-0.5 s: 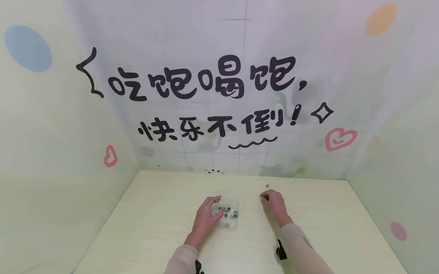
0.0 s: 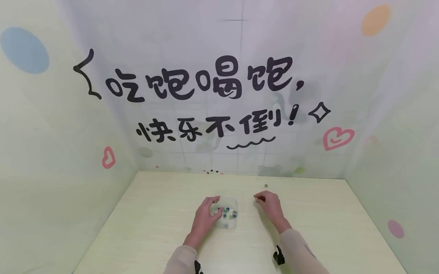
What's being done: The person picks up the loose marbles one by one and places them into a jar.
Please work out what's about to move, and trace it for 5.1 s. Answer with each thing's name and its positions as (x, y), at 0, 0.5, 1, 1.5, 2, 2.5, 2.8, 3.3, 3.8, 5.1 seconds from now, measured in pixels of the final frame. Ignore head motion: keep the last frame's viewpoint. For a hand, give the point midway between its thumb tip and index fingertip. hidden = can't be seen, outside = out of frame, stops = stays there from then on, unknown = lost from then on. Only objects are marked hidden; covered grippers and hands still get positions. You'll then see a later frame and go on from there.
small glass marble: (256, 199) (245, 202) (234, 208) (233, 211) hidden hidden hidden hidden hidden hidden
green glass marble: (266, 185) (266, 185) (266, 185) (266, 185) (266, 185) (266, 185) (266, 185) (266, 185) (266, 188) (234, 201)
right hand: (249, 198) (239, 201) (228, 208) (228, 209) (231, 207) (242, 195) (251, 187) (258, 183) (258, 188) (227, 202)

